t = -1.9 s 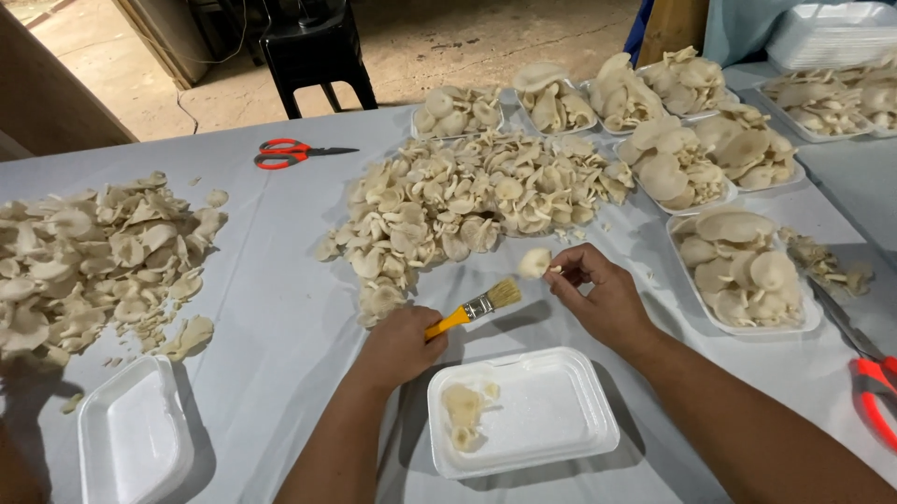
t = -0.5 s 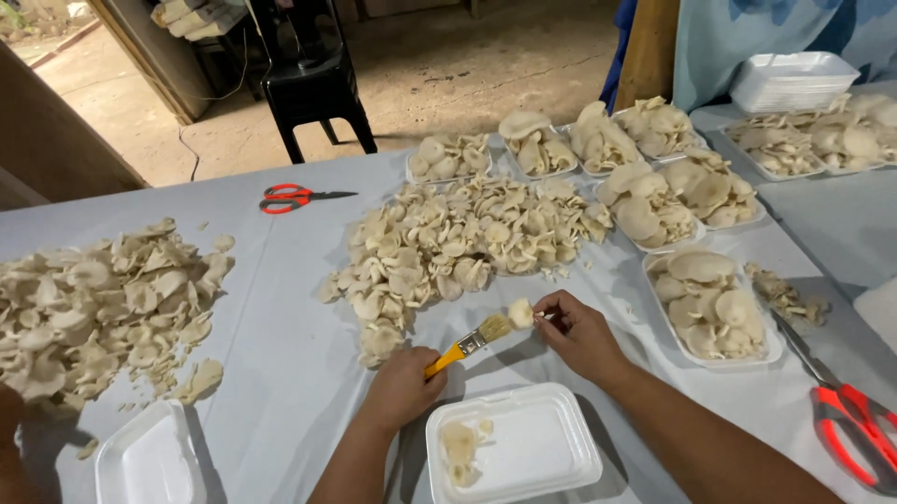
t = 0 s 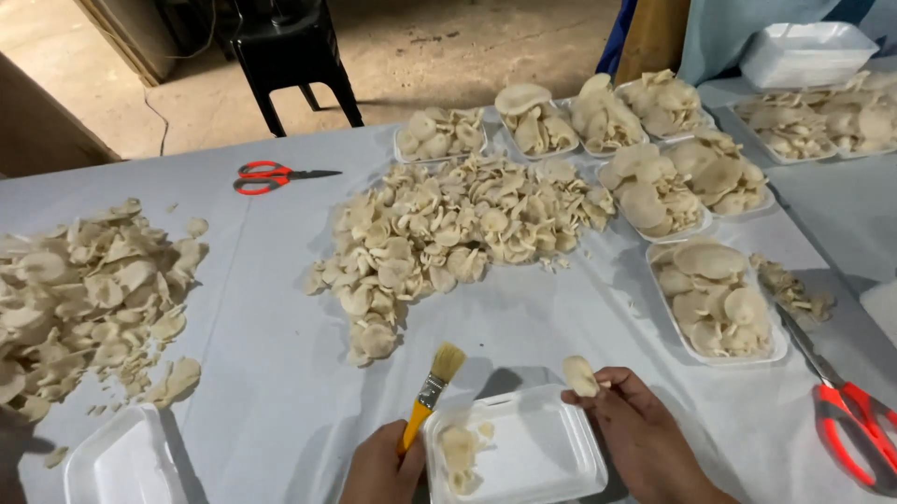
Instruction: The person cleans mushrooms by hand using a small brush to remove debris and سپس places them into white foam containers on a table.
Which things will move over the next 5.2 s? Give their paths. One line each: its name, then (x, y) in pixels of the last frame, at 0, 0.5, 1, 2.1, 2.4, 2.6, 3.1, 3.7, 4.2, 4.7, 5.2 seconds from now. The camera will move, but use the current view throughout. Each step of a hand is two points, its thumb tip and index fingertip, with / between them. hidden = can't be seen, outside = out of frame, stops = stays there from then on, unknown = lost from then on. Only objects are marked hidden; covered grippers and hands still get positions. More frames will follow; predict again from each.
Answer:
small yellow-handled brush: (429, 393) (441, 366) (470, 307) (469, 293) (460, 288) (445, 286) (455, 287) (473, 283) (439, 299) (373, 285) (423, 291)
round cream oyster mushroom: (582, 375) (585, 343) (522, 303) (514, 291) (523, 273) (531, 265) (533, 259) (521, 281) (542, 259) (553, 258) (467, 424)
white foam tray: (516, 448) (517, 411) stops
left hand: (418, 440)/(406, 458) (407, 401)/(397, 403) (414, 328)/(406, 336) (421, 313)/(413, 316) (412, 310)/(406, 315) (395, 310)/(400, 320) (405, 310)/(402, 317) (426, 301)/(416, 313) (391, 323)/(391, 321) (329, 320)/(319, 336) (379, 318)/(374, 326)
right hand: (599, 388)/(601, 385) (600, 352)/(605, 340) (526, 295)/(523, 293) (530, 283)/(524, 280) (540, 271)/(536, 264) (550, 261)/(547, 255) (550, 258)/(549, 255) (540, 276)/(536, 271) (563, 257)/(559, 251) (576, 257)/(574, 249) (488, 411)/(484, 405)

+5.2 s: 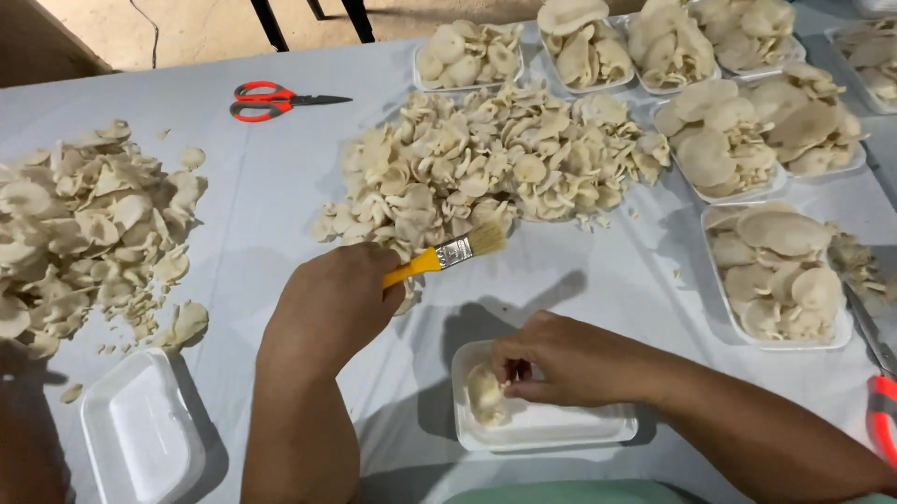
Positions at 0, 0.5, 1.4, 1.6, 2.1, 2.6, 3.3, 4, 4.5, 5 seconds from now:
small yellow-handled brush: (447, 255) (446, 251) (468, 274) (468, 273) (470, 273) (471, 277) (486, 276) (475, 279) (478, 272) (477, 270)
tiny cream oyster mushroom: hidden hidden hidden (511, 175) (551, 242) (547, 255) (547, 264) (555, 253) (553, 274) (541, 281)
left hand: (396, 284)/(390, 292) (396, 278)/(394, 274) (439, 294)/(433, 281) (440, 292)/(433, 281) (439, 294)/(429, 283) (438, 303)/(427, 299) (455, 304)/(434, 309) (434, 305)/(419, 312) (427, 299)/(418, 315) (430, 297)/(420, 313)
right hand: (513, 390)/(508, 383) (543, 279)/(533, 266) (506, 174)/(513, 166) (522, 195)/(529, 186) (559, 247)/(558, 240) (563, 252)/(563, 249) (560, 258)/(562, 256) (571, 250)/(575, 245) (560, 260)/(566, 260) (536, 292)/(574, 174)

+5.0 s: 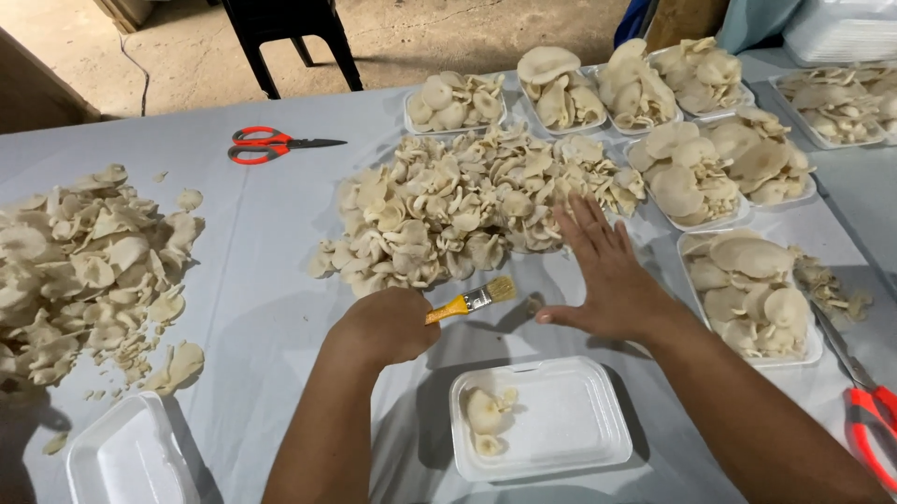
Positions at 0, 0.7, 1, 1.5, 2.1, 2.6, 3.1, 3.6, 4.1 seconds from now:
small yellow-handled brush: (471, 300) (510, 222) (479, 234) (584, 385) (588, 451) (677, 439) (607, 366) (638, 339) (550, 272)
left hand: (427, 327)/(417, 344) (532, 272)/(508, 298) (523, 283)/(507, 304) (543, 392)/(538, 394) (536, 413)/(525, 419) (586, 410)/(582, 413) (536, 341)/(538, 339) (570, 315)/(551, 325) (492, 292)/(492, 284)
right hand: (528, 319)/(557, 209) (479, 386)/(523, 406) (483, 398)/(521, 418) (523, 367)/(522, 373) (526, 325)/(489, 284) (501, 318)/(540, 293) (544, 289)/(520, 278) (516, 239)/(547, 237) (557, 257)/(539, 242)

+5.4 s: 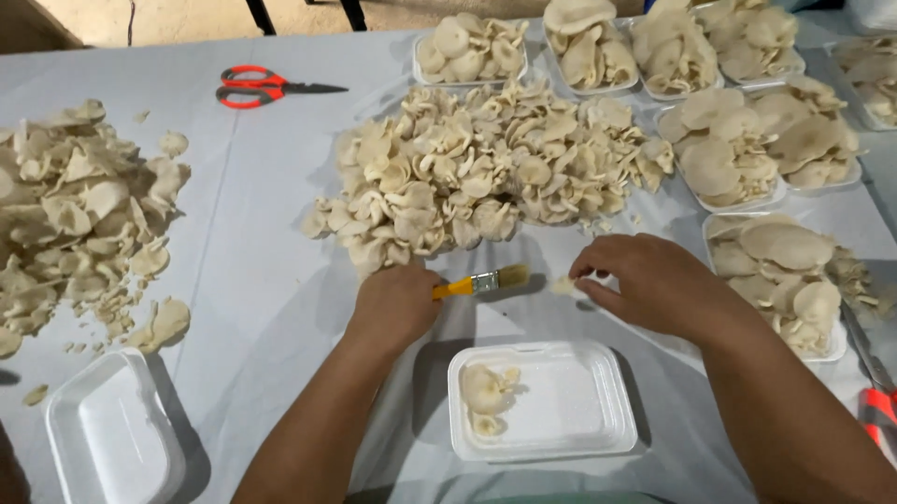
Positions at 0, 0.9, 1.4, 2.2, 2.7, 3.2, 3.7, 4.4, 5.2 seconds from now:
small yellow-handled brush: (479, 284) (609, 239) (555, 210) (574, 211) (534, 175) (566, 216) (605, 223) (508, 219) (486, 267)
tiny cream oyster mushroom: (565, 286) (539, 359) (524, 402) stops
small cream oyster mushroom: hidden hidden hidden hidden hidden hidden hidden (565, 203) (541, 189)
left hand: (434, 297)/(430, 291) (560, 274)/(552, 284) (520, 256)/(510, 269) (536, 249)/(521, 268) (508, 231)/(505, 244) (534, 237)/(534, 243) (551, 251)/(542, 244) (468, 248)/(456, 246) (447, 285)/(437, 281)
right hand: (587, 287)/(581, 281) (490, 408)/(484, 396) (500, 389)/(494, 363) (481, 399)/(468, 372) (525, 360)/(495, 332) (496, 352)/(486, 319) (524, 329)/(526, 308) (597, 196)/(611, 216) (553, 197)/(555, 184)

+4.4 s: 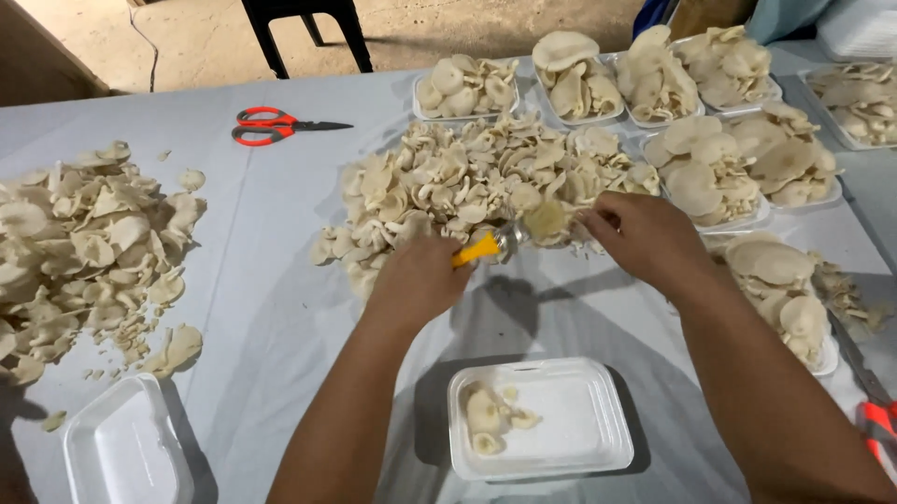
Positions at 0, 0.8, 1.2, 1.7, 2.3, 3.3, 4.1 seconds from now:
small yellow-handled brush: (502, 239) (483, 286) (496, 282) (489, 282) (493, 280) (498, 286) (498, 291)
small cream oyster mushroom: (555, 224) (533, 211) (541, 271) (548, 272) (550, 273) (544, 290) (546, 288)
left hand: (465, 267)/(454, 266) (446, 303)/(437, 300) (457, 304)/(441, 309) (443, 303)/(434, 309) (445, 300)/(440, 303) (451, 302)/(443, 308) (447, 309)/(436, 315)
right hand: (584, 216)/(599, 235) (544, 219)/(546, 206) (557, 272)/(548, 260) (571, 274)/(565, 263) (570, 271)/(566, 257) (559, 285)/(554, 280) (564, 281)/(555, 276)

